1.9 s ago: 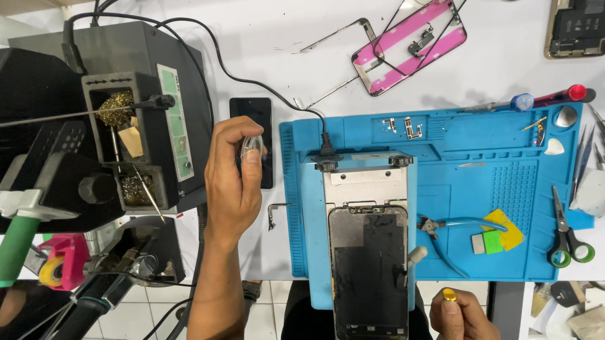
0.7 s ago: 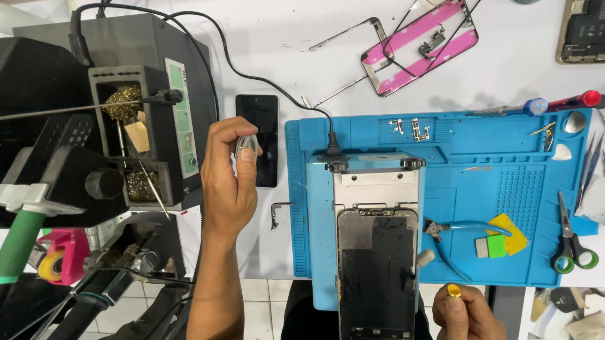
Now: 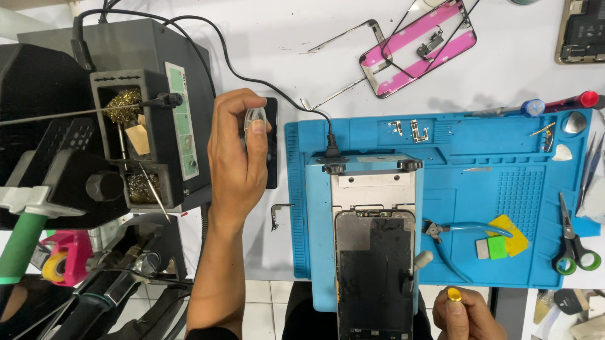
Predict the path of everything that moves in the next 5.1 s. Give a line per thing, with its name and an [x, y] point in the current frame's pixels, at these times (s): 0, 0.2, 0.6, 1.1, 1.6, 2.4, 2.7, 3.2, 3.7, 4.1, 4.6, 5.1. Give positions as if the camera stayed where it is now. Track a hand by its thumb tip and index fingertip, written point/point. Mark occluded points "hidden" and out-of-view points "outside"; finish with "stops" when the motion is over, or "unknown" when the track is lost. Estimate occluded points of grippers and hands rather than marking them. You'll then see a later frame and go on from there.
clear plastic wire spool: [256, 121] [259, 118] [250, 133] [245, 137] [238, 142] [231, 147] [228, 150] [222, 160] [218, 166] [223, 159] [241, 164] [260, 182]
gold-capped metal handle tool: [454, 295] [453, 296] [457, 296] [460, 295] [461, 287] [461, 282] [461, 279] [461, 274] [458, 272] [458, 274] [459, 290] [468, 290]
left hand: [252, 121]/[262, 104] [258, 117]/[265, 100] [248, 135]/[255, 118] [241, 138]/[249, 120] [233, 143]/[242, 125] [228, 149]/[235, 132] [223, 152]/[232, 135] [216, 160]/[225, 146] [212, 168]/[220, 153] [218, 159]/[226, 144] [232, 161]/[246, 146] [240, 175]/[268, 164]
right hand: [450, 294]/[440, 300] [451, 297]/[439, 302] [455, 296]/[445, 302] [458, 295]/[445, 302] [459, 287]/[443, 301] [460, 283]/[447, 293] [461, 280]/[448, 289] [463, 275]/[450, 280] [459, 273]/[447, 279] [456, 276]/[444, 282] [460, 292]/[449, 295] [468, 292]/[459, 295]

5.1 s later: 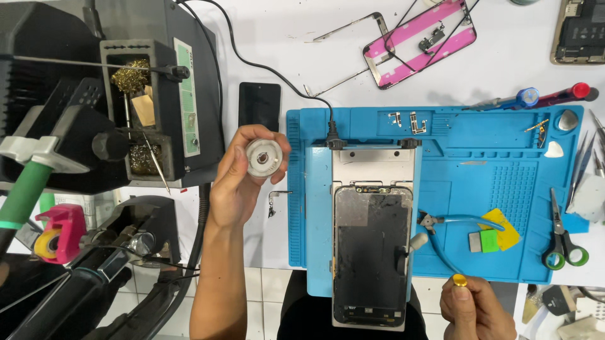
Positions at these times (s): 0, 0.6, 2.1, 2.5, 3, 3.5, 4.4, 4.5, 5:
clear plastic wire spool: [263, 158] [281, 166] [277, 155] [272, 161] [265, 163] [261, 166] [257, 170] stops
gold-capped metal handle tool: [459, 280] [470, 288] [484, 283] [494, 278] [498, 273] [499, 270] [499, 267] stops
left hand: [244, 149]/[271, 142] [269, 158]/[287, 148] [282, 161]/[282, 132] [277, 168]/[275, 139] [273, 170]/[271, 143] [268, 172]/[265, 145] [262, 175]/[260, 150] [261, 176]/[258, 148] [259, 181]/[258, 154]
right hand: [460, 282]/[451, 285] [469, 289]/[457, 296] [484, 284]/[472, 292] [492, 279]/[478, 286] [494, 274]/[480, 281] [495, 270]/[480, 278] [499, 267]/[485, 275] [499, 264]/[484, 271] [500, 261]/[486, 268]

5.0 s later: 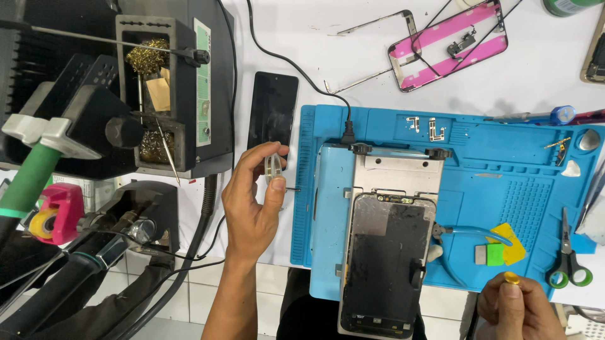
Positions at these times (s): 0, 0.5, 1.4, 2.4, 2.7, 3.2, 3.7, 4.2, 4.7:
clear plastic wire spool: [273, 170] [271, 172] [261, 180] [256, 183] [255, 185] [251, 191] [248, 197] [246, 203] [244, 212]
gold-capped metal handle tool: [511, 278] [511, 275] [512, 270] [511, 266] [512, 264] [510, 260] [510, 257] [506, 252] [503, 246]
left hand: [278, 178]/[277, 148] [276, 178]/[275, 151] [266, 186]/[264, 160] [261, 190]/[258, 163] [257, 192]/[257, 166] [253, 197]/[253, 171] [251, 205]/[252, 177] [249, 212]/[248, 184] [247, 219]/[246, 191]
right hand: [510, 277]/[495, 282] [509, 276]/[493, 280] [510, 270]/[499, 274] [509, 267]/[492, 270] [508, 264]/[493, 266] [507, 261]/[490, 262] [507, 260]/[489, 260] [503, 255]/[486, 262] [503, 252]/[487, 262]

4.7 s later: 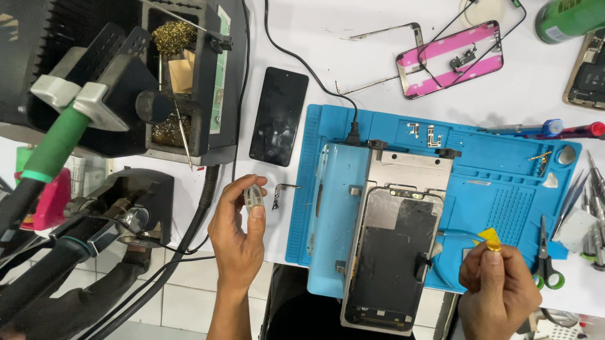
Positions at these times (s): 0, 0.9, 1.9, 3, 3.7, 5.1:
clear plastic wire spool: [253, 199] [248, 209] [239, 222] [229, 241] [228, 213] [264, 187]
gold-capped metal handle tool: [493, 246] [490, 236] [479, 228] [466, 222] [467, 229] [493, 264]
left hand: [257, 206]/[255, 180] [250, 217]/[249, 190] [241, 229]/[238, 202] [231, 246]/[227, 221] [225, 213]/[226, 193] [265, 188]/[268, 167]
right hand: [494, 250]/[478, 261] [490, 244]/[473, 250] [481, 235]/[461, 243] [466, 230]/[450, 234] [471, 238]/[453, 244] [497, 272]/[479, 277]

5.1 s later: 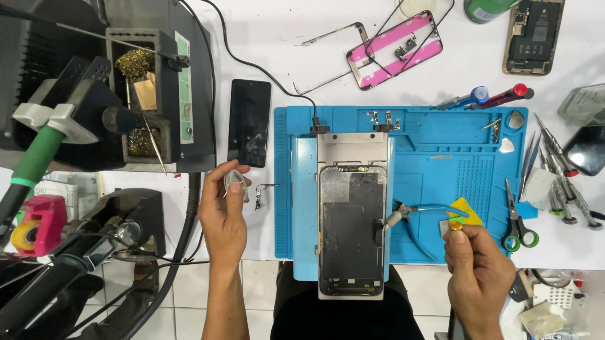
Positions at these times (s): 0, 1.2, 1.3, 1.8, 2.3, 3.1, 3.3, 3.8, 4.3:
clear plastic wire spool: [235, 184] [266, 176] [267, 176] [276, 181] [271, 189] [261, 220] [259, 226] [257, 249] [256, 268]
gold-capped metal handle tool: [456, 226] [508, 184] [508, 183] [522, 186] [517, 186] [493, 181] [486, 180] [465, 176] [444, 172]
left hand: [235, 184]/[237, 166] [269, 178]/[269, 159] [271, 178]/[271, 159] [282, 185]/[281, 164] [278, 194]/[276, 173] [265, 223]/[263, 202] [262, 231]/[262, 210] [259, 253]/[259, 233] [258, 273]/[257, 250]
right hand: [458, 232]/[446, 241] [510, 190]/[499, 201] [511, 189]/[499, 200] [524, 191]/[511, 204] [518, 191]/[508, 205] [494, 186]/[485, 199] [489, 184]/[480, 198] [467, 180]/[457, 195] [446, 177]/[439, 192]

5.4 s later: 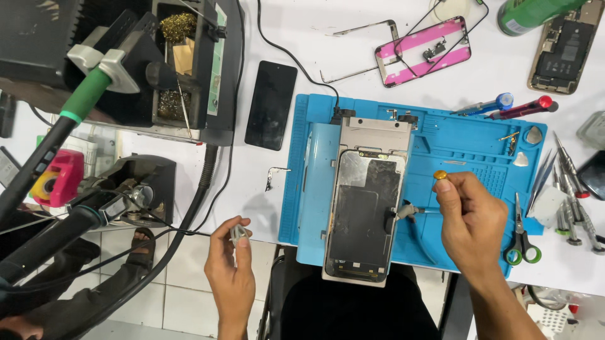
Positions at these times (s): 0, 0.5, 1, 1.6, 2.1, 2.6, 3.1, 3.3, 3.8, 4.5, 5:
clear plastic wire spool: [239, 236] [231, 204] [234, 190] [242, 178] [253, 171] [265, 170] [276, 169] [280, 172] [292, 177] [304, 175] [308, 175]
gold-capped metal handle tool: [441, 176] [448, 176] [454, 187] [462, 199] [470, 211] [475, 224] [477, 235] [479, 242] [482, 252] [483, 264] [485, 266]
left hand: [242, 238]/[240, 220] [233, 205]/[232, 190] [235, 191]/[235, 176] [244, 179]/[245, 163] [256, 172]/[255, 158] [269, 171]/[269, 156] [279, 171]/[280, 155] [284, 172]/[285, 155] [297, 175]/[297, 157] [308, 173]/[309, 156] [312, 176]/[313, 158]
right hand: [444, 181]/[436, 192] [454, 184]/[446, 191] [457, 194]/[450, 202] [467, 206]/[460, 212] [475, 218]/[467, 229] [479, 231]/[470, 236] [482, 243]/[473, 251] [483, 250]/[475, 257] [485, 259]/[475, 269] [488, 272]/[474, 281] [490, 274]/[474, 283]

